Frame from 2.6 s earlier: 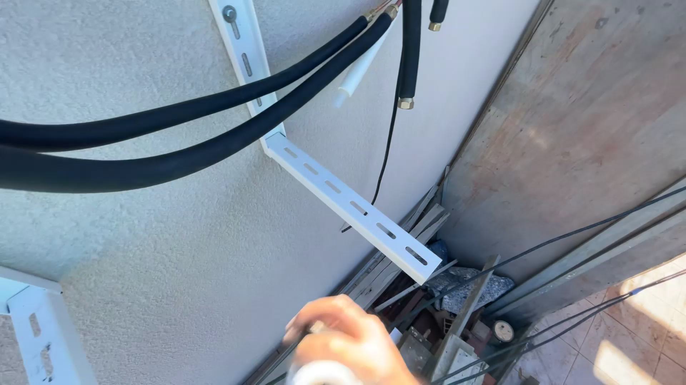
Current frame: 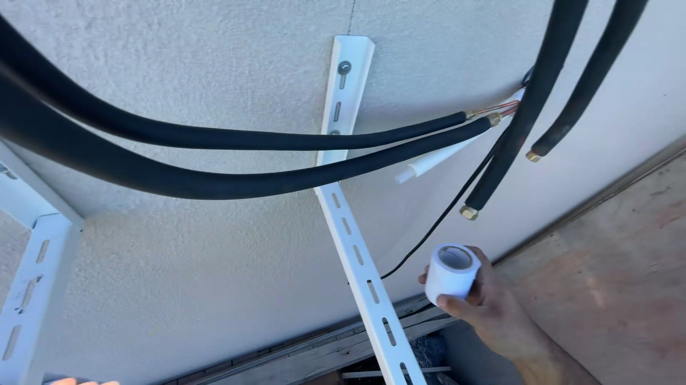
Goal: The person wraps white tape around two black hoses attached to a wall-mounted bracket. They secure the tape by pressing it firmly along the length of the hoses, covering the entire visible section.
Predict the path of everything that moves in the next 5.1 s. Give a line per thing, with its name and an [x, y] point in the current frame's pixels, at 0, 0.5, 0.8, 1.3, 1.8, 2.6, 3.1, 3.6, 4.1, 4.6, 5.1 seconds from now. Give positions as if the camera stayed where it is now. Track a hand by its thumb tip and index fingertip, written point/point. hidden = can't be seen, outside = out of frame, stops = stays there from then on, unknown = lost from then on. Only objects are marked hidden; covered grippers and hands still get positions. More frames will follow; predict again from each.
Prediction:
roll of white tape: [451, 274] [469, 285] [504, 297] [477, 282] [514, 308] [483, 230] [463, 204] [471, 179] [479, 185] [466, 191] [481, 211]
pair of black insulated hoses: [182, 160] [182, 160] [182, 160] [182, 160] [182, 160] [182, 160] [244, 199] [255, 205] [312, 206] [312, 206] [296, 239]
right hand: [446, 295]/[448, 258] [471, 321]/[472, 262] [500, 326]/[522, 267] [481, 303]/[462, 257] [531, 333]/[483, 274] [491, 235]/[463, 208] [469, 184]/[457, 184] [478, 164]/[473, 150] [503, 182]/[482, 156] [465, 182]/[456, 165] [495, 199]/[470, 178]

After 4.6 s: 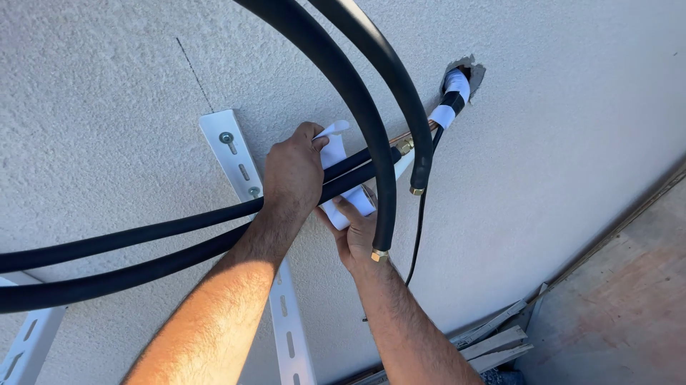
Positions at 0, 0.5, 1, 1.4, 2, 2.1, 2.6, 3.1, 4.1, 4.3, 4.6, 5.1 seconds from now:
roll of white tape: [348, 206] [360, 224] [359, 227] [358, 209] [355, 164] [349, 164] [333, 181] [331, 236] [308, 183] [304, 204] [310, 251] [270, 213]
pair of black insulated hoses: [150, 251] [143, 277] [151, 260] [137, 268] [142, 284] [141, 282] [118, 297] [107, 266] [74, 305] [68, 312] [58, 295] [5, 236]
left hand: [325, 142]/[318, 140] [357, 201]/[345, 195] [350, 192]/[339, 174] [332, 204]/[346, 187] [355, 162]/[344, 142] [342, 147]/[334, 144] [339, 160]/[320, 195] [292, 204]/[294, 202] [303, 176]/[278, 187] [294, 191]/[272, 219] [252, 245]/[249, 236] [242, 257]/[228, 252]
right hand: [334, 201]/[343, 184] [354, 212]/[357, 193] [358, 218]/[353, 194] [372, 206]/[363, 186] [373, 201]/[363, 194] [370, 198]/[357, 187] [352, 191]/[346, 180] [318, 231]/[324, 226] [309, 218]/[319, 184] [294, 230]/[296, 212] [296, 251]/[304, 236] [261, 184]/[270, 196]

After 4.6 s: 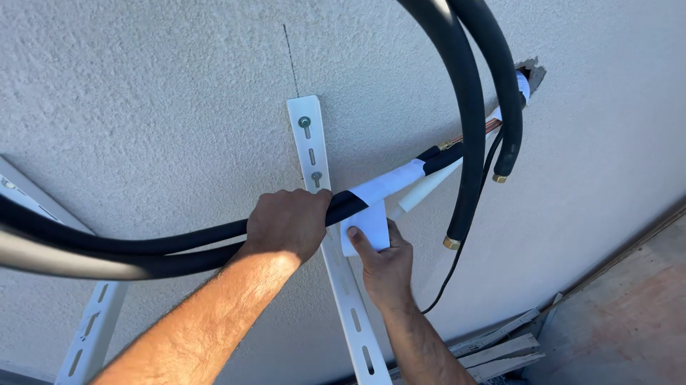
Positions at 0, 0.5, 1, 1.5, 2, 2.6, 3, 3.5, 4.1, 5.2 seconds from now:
roll of white tape: [366, 234] [337, 193] [313, 170] [308, 176] [302, 181] [338, 215] [330, 232] [307, 208] [263, 178] [267, 230]
pair of black insulated hoses: [139, 257] [109, 195] [105, 209] [66, 234] [66, 223] [18, 222] [207, 313] [135, 321] [60, 178] [78, 176]
left hand: [319, 223]/[313, 215] [315, 231]/[304, 226] [312, 209]/[296, 164] [324, 194]/[296, 155] [324, 194]/[311, 174] [316, 219]/[306, 206] [300, 222]/[316, 213] [193, 250]/[220, 240] [166, 193]/[189, 199] [283, 223]/[263, 210]
right hand: [355, 233]/[358, 220] [335, 165]/[336, 179] [312, 159]/[316, 176] [322, 150]/[342, 186] [350, 190]/[346, 169] [337, 204]/[320, 168] [352, 232]/[314, 208] [323, 227]/[289, 191] [280, 175]/[277, 160] [302, 186]/[304, 179]

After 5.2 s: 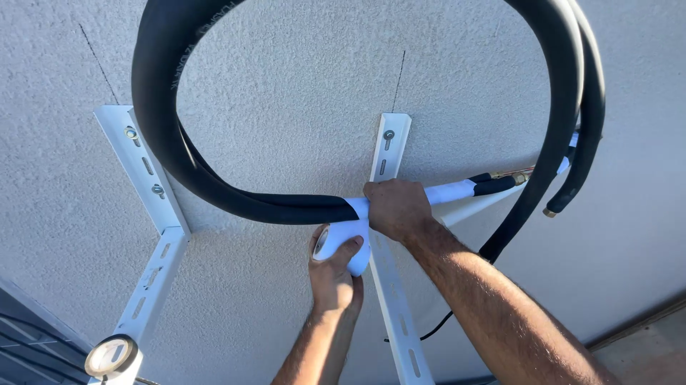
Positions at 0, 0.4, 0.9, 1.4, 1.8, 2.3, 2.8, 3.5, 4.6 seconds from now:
roll of white tape: [339, 244] [340, 228] [338, 195] [328, 189] [322, 200] [315, 240] [309, 255] [309, 199] [271, 263]
pair of black insulated hoses: [171, 150] [165, 137] [186, 145] [190, 174] [162, 185] [178, 147] [178, 153] [203, 165] [249, 198]
left hand: [358, 242]/[335, 223] [322, 216]/[322, 212] [326, 211]/[315, 218] [341, 237]/[315, 202] [340, 213]/[321, 185] [336, 234]/[323, 220] [317, 246]/[301, 224] [287, 222]/[287, 220] [298, 264]/[289, 238]
right hand: [374, 207]/[375, 201] [349, 238]/[344, 184] [340, 227]/[343, 166] [328, 174]/[348, 194] [344, 178]/[359, 224] [351, 213]/[349, 195] [354, 217]/[352, 198] [327, 190]/[314, 174] [318, 251]/[329, 225]

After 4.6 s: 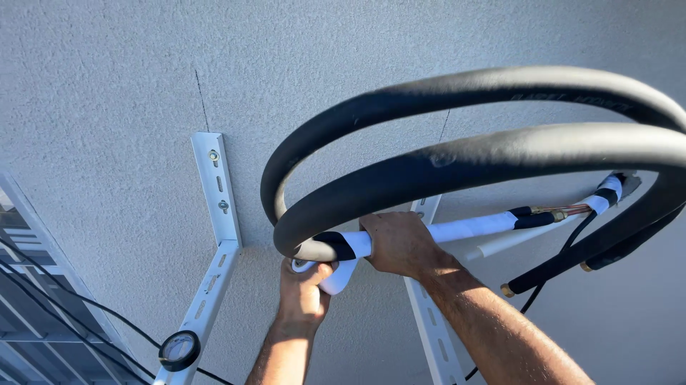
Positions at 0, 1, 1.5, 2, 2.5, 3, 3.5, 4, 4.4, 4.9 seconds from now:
roll of white tape: [312, 267] [322, 241] [305, 216] [299, 203] [288, 202] [239, 248] [290, 256] [292, 204] [317, 180] [292, 136]
pair of black insulated hoses: [295, 203] [259, 176] [221, 109] [235, 119] [249, 115] [255, 126] [258, 117] [227, 90] [247, 84] [259, 101]
left hand: [338, 271]/[331, 245] [301, 249]/[290, 242] [246, 190]/[228, 189] [234, 218]/[243, 163] [234, 224]/[286, 189] [290, 260]/[280, 232] [317, 251]/[271, 239] [295, 215]/[256, 192] [274, 147]/[211, 130] [264, 164]/[242, 144]
right hand: [356, 261]/[368, 236] [320, 266]/[331, 213] [329, 206]/[320, 203] [321, 173]/[315, 200] [326, 183]/[335, 212] [330, 245]/[340, 207] [314, 269]/[315, 257] [292, 236]/[307, 172] [296, 206]/[313, 155] [278, 158]/[289, 112]

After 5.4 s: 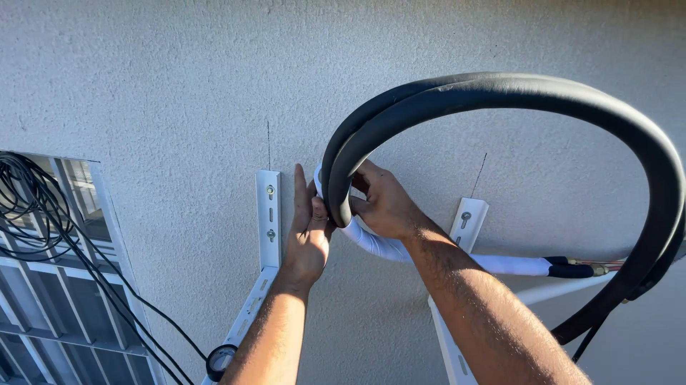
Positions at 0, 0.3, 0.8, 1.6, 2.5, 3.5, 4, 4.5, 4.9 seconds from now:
roll of white tape: [320, 180] [326, 183] [301, 222] [382, 184] [348, 173] [297, 198] [374, 172] [411, 158] [405, 136]
pair of black insulated hoses: [354, 134] [373, 136] [365, 125] [365, 115] [348, 120] [358, 122] [381, 105] [378, 105] [387, 106]
left hand: [302, 195]/[293, 165] [336, 195]/[333, 167] [336, 222]/[325, 197] [376, 191]/[331, 158] [281, 169]/[310, 154] [337, 194]/[316, 176] [398, 185]/[356, 139] [373, 164]/[372, 164] [355, 163]/[359, 163]
right hand: [332, 203]/[328, 170] [354, 198]/[354, 190] [334, 237]/[349, 237] [367, 208]/[399, 165] [342, 183]/[341, 164] [327, 213]/[335, 219] [361, 228]/[422, 142] [381, 179]/[406, 144] [376, 161]/[400, 122]

